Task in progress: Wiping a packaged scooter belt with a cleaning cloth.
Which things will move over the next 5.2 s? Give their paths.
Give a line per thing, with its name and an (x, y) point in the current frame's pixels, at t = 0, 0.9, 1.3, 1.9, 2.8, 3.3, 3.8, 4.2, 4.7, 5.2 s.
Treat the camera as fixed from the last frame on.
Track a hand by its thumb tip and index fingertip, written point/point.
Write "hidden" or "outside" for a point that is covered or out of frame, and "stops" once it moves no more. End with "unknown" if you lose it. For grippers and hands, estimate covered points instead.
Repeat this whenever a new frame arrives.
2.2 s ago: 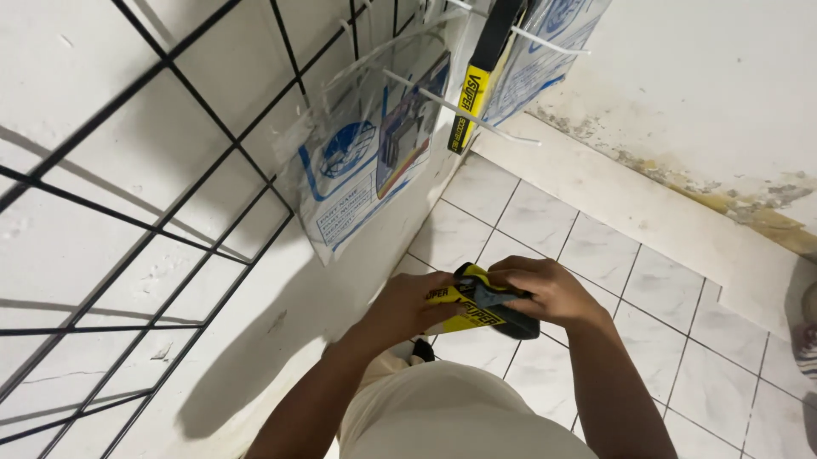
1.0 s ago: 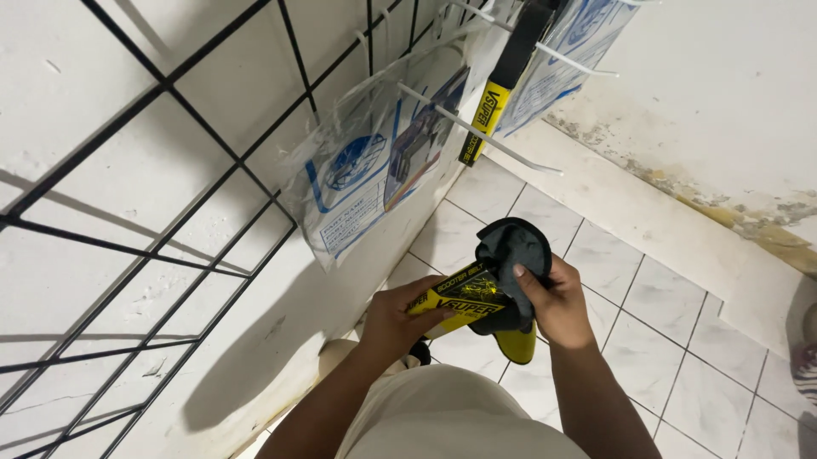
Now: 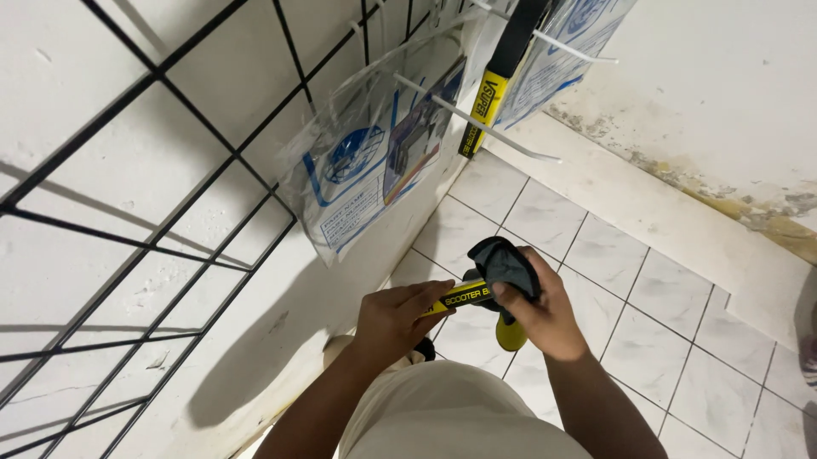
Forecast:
scooter belt in yellow and black sleeve: (460, 296) (454, 303) (452, 305) (442, 296) (448, 284) (443, 278) (423, 267) (404, 262) stops
gray and yellow cleaning cloth: (506, 278) (507, 280) (509, 280) (507, 274) (492, 271) (497, 256) (491, 260) (467, 257) (478, 256) (469, 272)
left hand: (446, 306)/(451, 285) (437, 311)/(442, 290) (437, 315)/(440, 294) (432, 312)/(433, 284) (437, 292)/(442, 272) (427, 281)/(433, 262) (411, 271)/(414, 249) (402, 274)/(400, 241) (404, 281)/(401, 246) (400, 278)/(397, 254)
right hand: (491, 289)/(493, 265) (509, 281)/(499, 272) (510, 284)/(506, 271) (515, 278)/(502, 276) (490, 286)/(475, 263) (507, 270)/(487, 246) (485, 265)/(483, 246) (475, 267)/(459, 228) (490, 264)/(483, 218) (462, 267)/(459, 226)

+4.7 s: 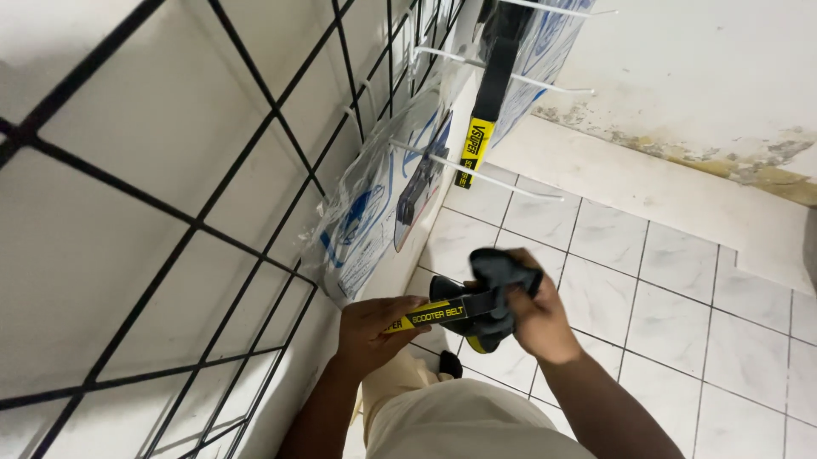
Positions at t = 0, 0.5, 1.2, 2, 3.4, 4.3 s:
scooter belt in yellow and black sleeve: (429, 314) (426, 316) (422, 311) (431, 325) (440, 329) (442, 333)
gray and yellow cleaning cloth: (495, 293) (491, 314) (498, 316) (498, 325) (505, 320) (517, 331)
left hand: (427, 329)/(419, 297) (424, 328)/(417, 305) (423, 325)/(418, 301) (424, 329)/(421, 312) (421, 324)/(428, 319) (425, 330)/(433, 316)
right hand: (508, 299)/(492, 256) (482, 311)/(472, 270) (506, 292)/(503, 262) (504, 300)/(483, 304) (501, 325)/(495, 321) (517, 346)/(508, 318)

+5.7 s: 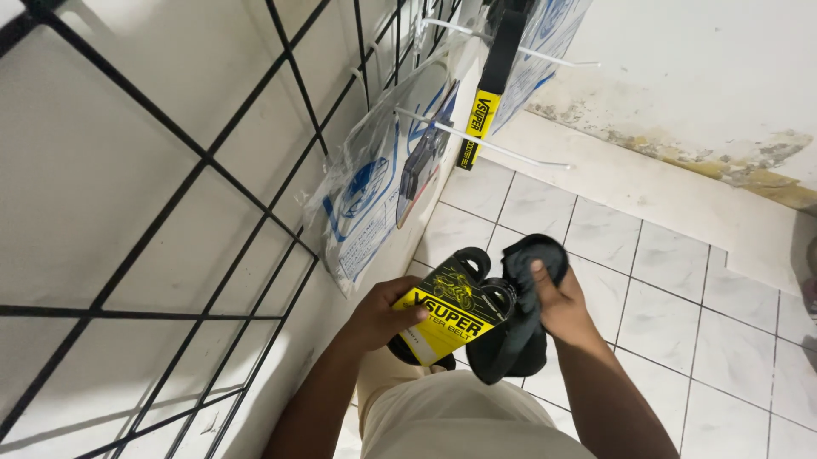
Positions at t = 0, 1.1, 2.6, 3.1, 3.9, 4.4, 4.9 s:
scooter belt in yellow and black sleeve: (447, 311) (441, 311) (439, 308) (440, 312) (450, 298) (448, 291) (450, 301)
gray and yellow cleaning cloth: (523, 310) (507, 307) (508, 308) (511, 315) (528, 315) (530, 288) (528, 310)
left hand: (425, 313)/(432, 299) (424, 307)/(430, 298) (422, 305)/(427, 302) (424, 311)/(432, 302) (432, 312)/(433, 285) (431, 305)/(428, 278) (432, 314)/(431, 285)
right hand: (534, 255)/(518, 265) (502, 300)/(493, 308) (506, 306)/(495, 300) (511, 297)/(507, 273) (518, 290)/(506, 282) (528, 255)/(521, 241) (507, 297)/(502, 286)

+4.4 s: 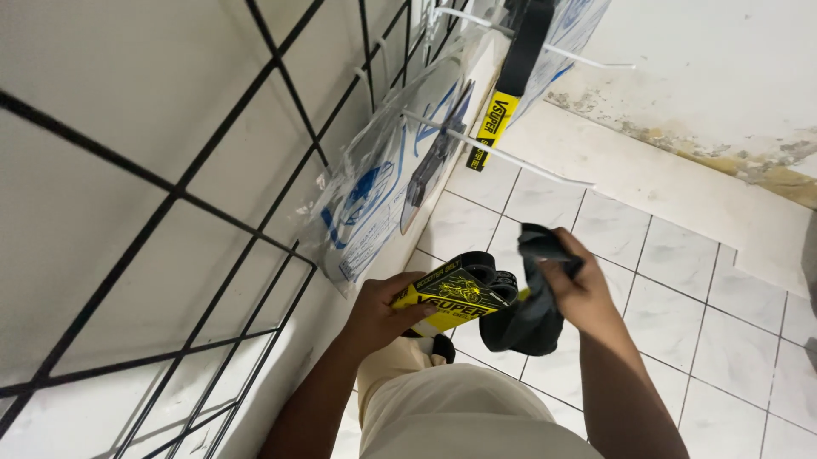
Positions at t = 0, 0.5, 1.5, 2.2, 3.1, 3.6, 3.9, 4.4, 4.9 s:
scooter belt in yellow and black sleeve: (451, 297) (452, 307) (453, 336) (452, 343) (453, 315) (447, 323) (442, 307) (448, 269) (462, 276)
gray and yellow cleaning cloth: (536, 297) (535, 326) (524, 317) (531, 335) (520, 276) (509, 304) (510, 302) (547, 257) (512, 272)
left hand: (432, 311)/(430, 283) (433, 321)/(433, 290) (440, 333)/(446, 310) (442, 341)/(450, 320) (436, 322)/(441, 292) (429, 328)/(437, 300) (427, 314)/(429, 288) (431, 301)/(424, 265) (452, 310)/(450, 275)
right hand: (536, 262)/(530, 247) (514, 311)/(509, 298) (515, 323)/(504, 300) (506, 309)/(501, 304) (509, 277)/(496, 251) (512, 364)/(495, 312) (493, 314)/(506, 301) (538, 272)/(532, 250) (495, 279)/(507, 270)

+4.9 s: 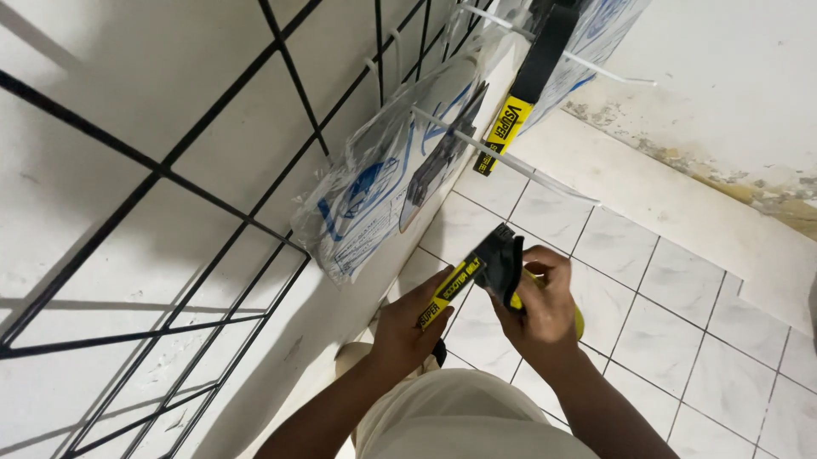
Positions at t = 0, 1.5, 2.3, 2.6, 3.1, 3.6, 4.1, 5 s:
scooter belt in yellow and black sleeve: (460, 278) (464, 290) (440, 295) (444, 306) (446, 304) (455, 296) (464, 293) (460, 267)
gray and yellow cleaning cloth: (511, 278) (526, 356) (505, 300) (505, 320) (507, 290) (530, 344) (577, 354) (519, 317)
left hand: (447, 311)/(448, 276) (446, 311)/(454, 277) (437, 337)/(428, 292) (425, 330)/(432, 298) (426, 325)/(437, 294) (442, 325)/(440, 285) (443, 323)/(444, 287) (440, 322)/(428, 264)
right hand: (493, 284)/(505, 276) (552, 330)/(503, 322) (489, 324)/(498, 281) (495, 334)/(485, 279) (486, 318)/(507, 311) (535, 298)/(526, 294) (605, 333)/(564, 308) (511, 341)/(489, 316)

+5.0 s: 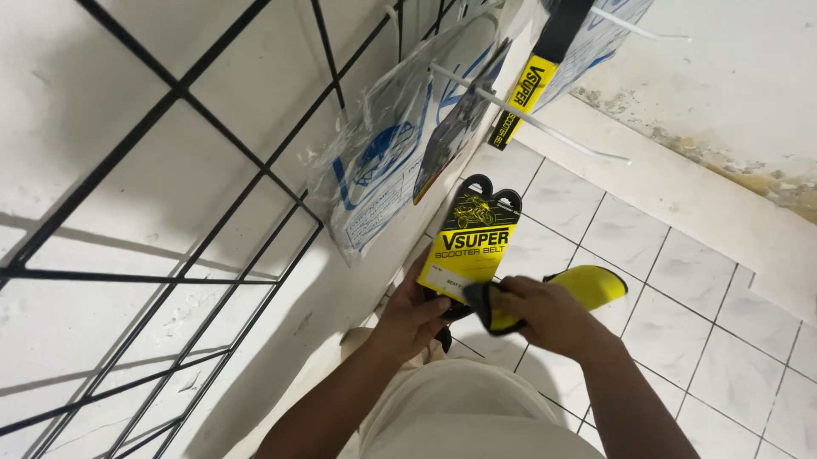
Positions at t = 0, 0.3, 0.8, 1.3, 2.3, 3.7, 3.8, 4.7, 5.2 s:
scooter belt in yellow and black sleeve: (470, 247) (486, 248) (496, 235) (484, 220) (501, 221) (506, 240) (496, 241) (503, 271) (513, 237)
gray and yellow cleaning cloth: (530, 298) (528, 285) (566, 231) (495, 252) (483, 260) (507, 282) (478, 305) (549, 271) (504, 292)
left hand: (450, 303)/(437, 245) (454, 309)/(445, 243) (459, 287)/(461, 218) (447, 289)/(457, 220) (465, 298)/(472, 226) (470, 334)/(473, 250) (471, 333)/(473, 249) (494, 346)/(498, 261) (471, 316)/(476, 237)
right hand: (521, 322)/(499, 298) (530, 269)/(526, 274) (557, 259)/(566, 219) (487, 279)/(480, 236) (462, 292)/(460, 252) (481, 306)/(481, 257) (460, 348)/(451, 294) (528, 269)/(532, 226) (505, 330)/(487, 289)

